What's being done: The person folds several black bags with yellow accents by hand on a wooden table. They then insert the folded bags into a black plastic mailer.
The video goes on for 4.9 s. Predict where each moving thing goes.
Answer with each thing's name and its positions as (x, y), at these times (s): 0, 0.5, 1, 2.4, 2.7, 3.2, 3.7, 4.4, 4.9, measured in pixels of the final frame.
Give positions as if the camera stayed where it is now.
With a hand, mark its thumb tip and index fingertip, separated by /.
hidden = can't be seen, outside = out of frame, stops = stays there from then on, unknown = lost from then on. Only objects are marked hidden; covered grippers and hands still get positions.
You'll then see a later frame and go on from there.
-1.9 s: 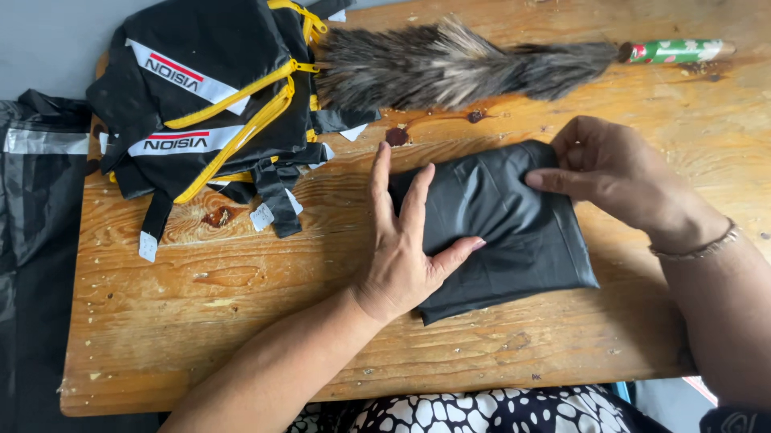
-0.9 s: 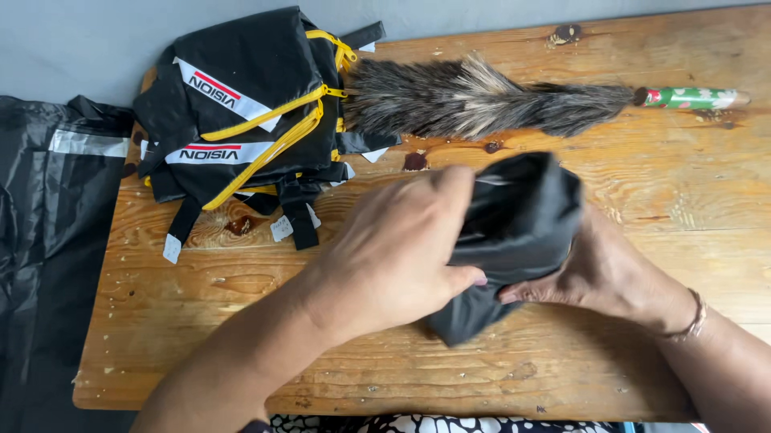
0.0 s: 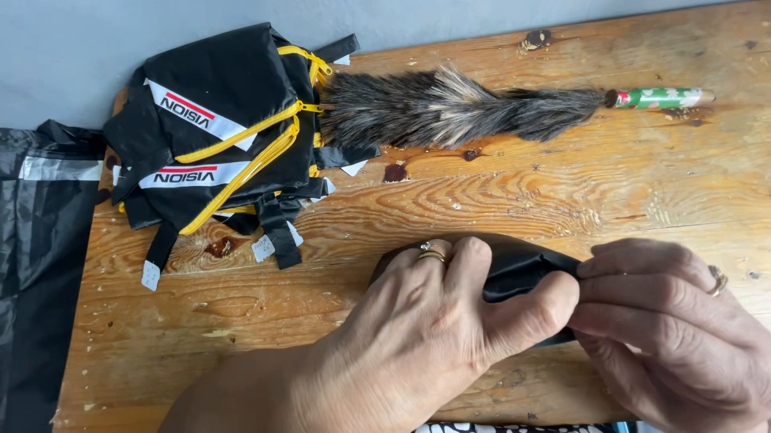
folded black waterproof fabric: (512, 274) (505, 247) (525, 249) (521, 234) (525, 284) (483, 266) (456, 267) (454, 261) (452, 257)
left hand: (493, 298)/(558, 278) (460, 265)/(527, 233) (462, 273)/(523, 237) (480, 246)/(446, 233) (491, 235)/(467, 197) (445, 204)/(434, 186) (533, 253)/(525, 188) (525, 279)/(517, 176) (521, 281)/(500, 176)
right hand: (575, 321)/(573, 314) (522, 285)/(539, 257) (532, 294)/(556, 244) (553, 263)/(605, 222) (581, 198)/(604, 172) (501, 343)/(488, 212) (504, 334)/(464, 263) (500, 365)/(468, 264) (510, 290)/(500, 286)

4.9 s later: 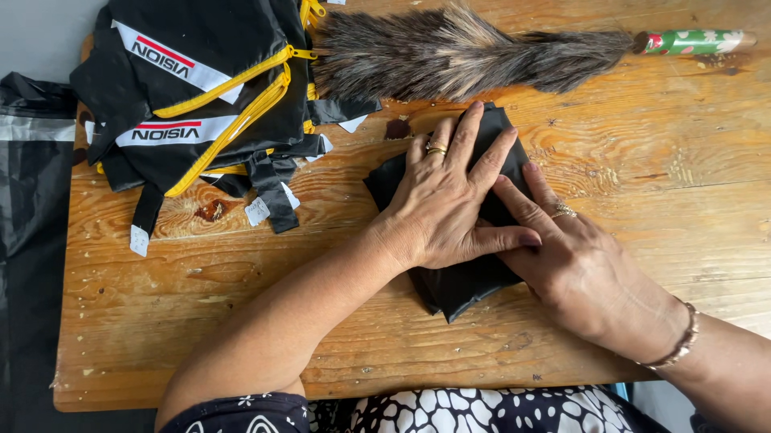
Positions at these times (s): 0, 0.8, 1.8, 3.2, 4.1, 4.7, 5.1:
folded black waterproof fabric: (458, 216) (470, 222) (485, 206) (484, 210) (516, 179) (532, 190) (540, 203)
left hand: (532, 242)/(513, 127) (482, 307)/(493, 140) (484, 279)/(485, 141) (477, 253)/(383, 105) (490, 207)/(444, 134) (495, 225)/(451, 168) (499, 237)/(462, 180)
right hand: (519, 251)/(508, 246) (511, 333)/(484, 205) (429, 321)/(445, 209) (490, 220)/(533, 123) (577, 213)/(733, 111) (569, 223)/(632, 154) (628, 216)/(633, 185)

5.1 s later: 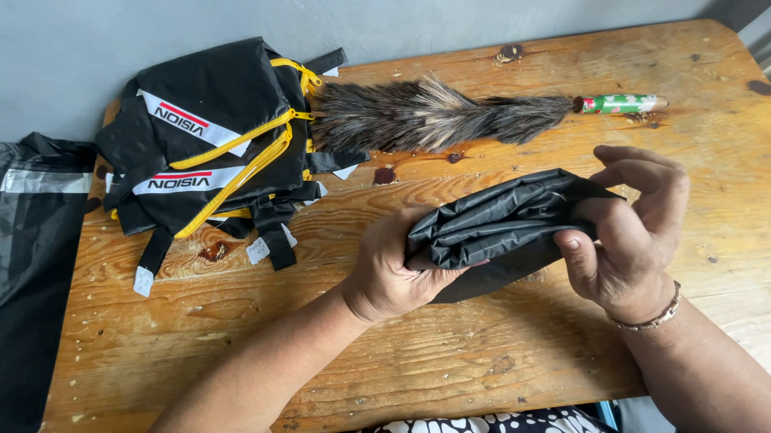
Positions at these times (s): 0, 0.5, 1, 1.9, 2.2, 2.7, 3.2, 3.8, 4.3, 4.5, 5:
folded black waterproof fabric: (506, 232) (524, 242) (504, 254) (447, 241) (447, 236) (453, 237) (454, 262) (469, 292) (463, 302) (463, 301) (442, 289)
left hand: (475, 263)/(441, 215) (472, 275)/(450, 231) (443, 234)/(442, 215) (402, 192)/(395, 209) (397, 192)/(379, 161) (410, 195)/(407, 167) (417, 231)/(387, 196) (424, 257)/(385, 212) (428, 262)/(396, 219) (425, 258)/(394, 219) (399, 237)/(395, 219)
right hand: (572, 238)/(578, 215) (573, 256)/(575, 223) (584, 241)/(597, 153) (438, 346)/(430, 231) (480, 290)/(424, 254) (515, 288)/(431, 264) (461, 341)/(435, 262) (472, 229)/(465, 185) (470, 207)/(499, 224) (469, 208)/(496, 209) (428, 347)/(431, 250)

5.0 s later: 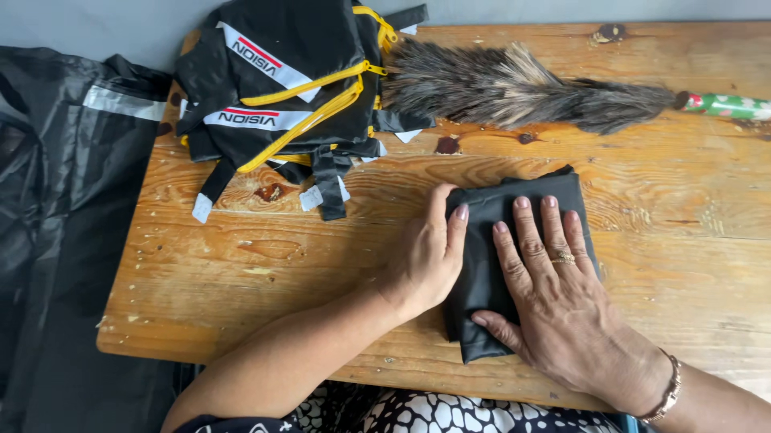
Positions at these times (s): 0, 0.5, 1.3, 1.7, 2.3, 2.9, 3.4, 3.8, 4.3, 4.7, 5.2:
folded black waterproof fabric: (512, 262) (528, 263) (538, 265) (538, 265) (538, 265) (563, 283) (563, 301) (565, 301) (563, 303) (569, 304) (571, 306)
black VISION pouch with yellow zipper: (293, 46) (293, 46) (299, 41) (294, 50) (467, 109) (465, 114) (460, 109) (476, 112) (484, 137) (478, 145) (484, 151)
left hand: (461, 208)/(458, 191) (477, 207)/(467, 189) (310, 82)/(313, 78) (306, 56)/(305, 67) (525, 169)/(516, 177) (518, 179)/(503, 185) (531, 192)/(515, 158) (495, 202)/(523, 176) (513, 199)/(537, 177) (516, 226)/(540, 186) (446, 233)/(449, 238)
right hand: (471, 323)/(495, 226) (481, 319)/(531, 222) (488, 319)/(543, 221) (487, 322)/(542, 222) (508, 334)/(538, 232) (537, 288)/(611, 169) (553, 335)/(587, 188) (556, 333)/(558, 211) (556, 321)/(550, 213) (554, 319)/(554, 194) (552, 313)/(549, 216)

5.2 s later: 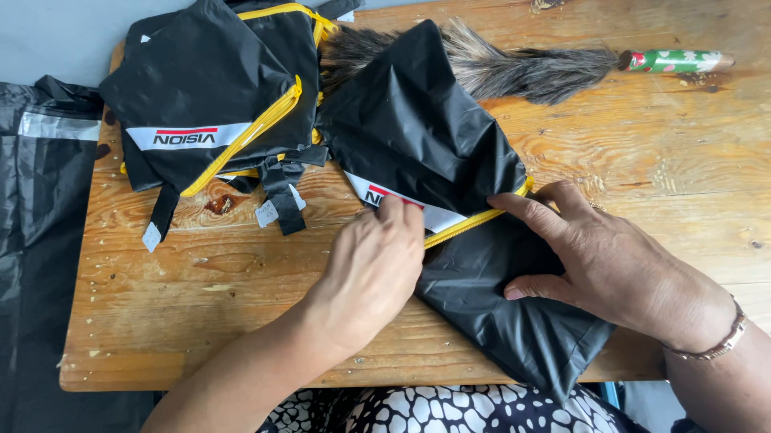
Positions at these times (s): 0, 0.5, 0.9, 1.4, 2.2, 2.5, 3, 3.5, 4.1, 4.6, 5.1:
folded black waterproof fabric: (516, 289) (500, 283) (517, 247) (514, 243) (521, 230) (524, 229) (536, 228) (542, 230) (554, 223) (482, 267) (508, 240)
black VISION pouch with yellow zipper: (419, 138) (410, 147) (398, 146) (394, 144) (384, 154) (385, 149) (382, 157) (389, 159) (400, 161) (379, 127) (513, 69)
left hand: (395, 226)/(400, 230) (400, 256)/(403, 264) (411, 259)/(410, 259) (412, 253)/(407, 254) (422, 266)/(410, 269) (429, 252)/(414, 264) (429, 258)/(422, 267) (453, 269)/(435, 288) (482, 285)/(451, 286) (472, 271)/(450, 211) (456, 192)/(423, 103)
right hand: (509, 293)/(497, 196) (502, 279)/(495, 197) (446, 339)/(461, 256) (473, 271)/(460, 243) (477, 268)/(464, 228) (479, 271)/(450, 241) (485, 272)/(452, 237) (488, 267)/(455, 223) (499, 253)/(482, 229) (546, 250)/(563, 222) (572, 185)/(588, 140)

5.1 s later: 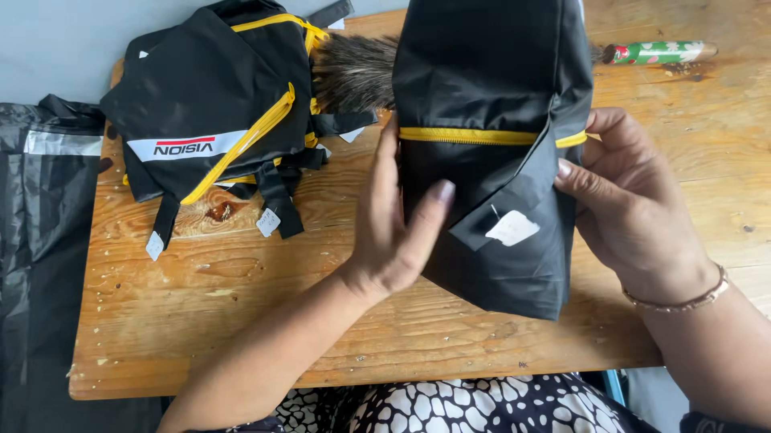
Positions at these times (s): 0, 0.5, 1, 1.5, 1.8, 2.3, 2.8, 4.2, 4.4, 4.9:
folded black waterproof fabric: (494, 229) (476, 225) (481, 229) (492, 232) (498, 228) (517, 229) (513, 237) (501, 224) (517, 259) (471, 239)
black VISION pouch with yellow zipper: (494, 66) (474, 71) (468, 81) (472, 83) (479, 80) (480, 84) (466, 89) (469, 60) (336, 84) (453, 72)
left hand: (444, 186)/(409, 102) (447, 194)/(428, 133) (473, 213)/(398, 147) (444, 190)/(400, 175) (453, 213)/(412, 173) (455, 210)/(428, 198) (474, 227)/(421, 196) (424, 178)/(379, 130) (483, 293)/(484, 179) (435, 194)/(434, 164)
right hand: (559, 176)/(572, 131) (556, 165)/(555, 122) (521, 186)/(497, 147) (529, 178)/(532, 135) (536, 172)/(537, 125) (549, 160)/(551, 118) (530, 172)/(534, 120) (520, 222)/(577, 141) (499, 257)/(531, 188) (521, 224)/(531, 184)

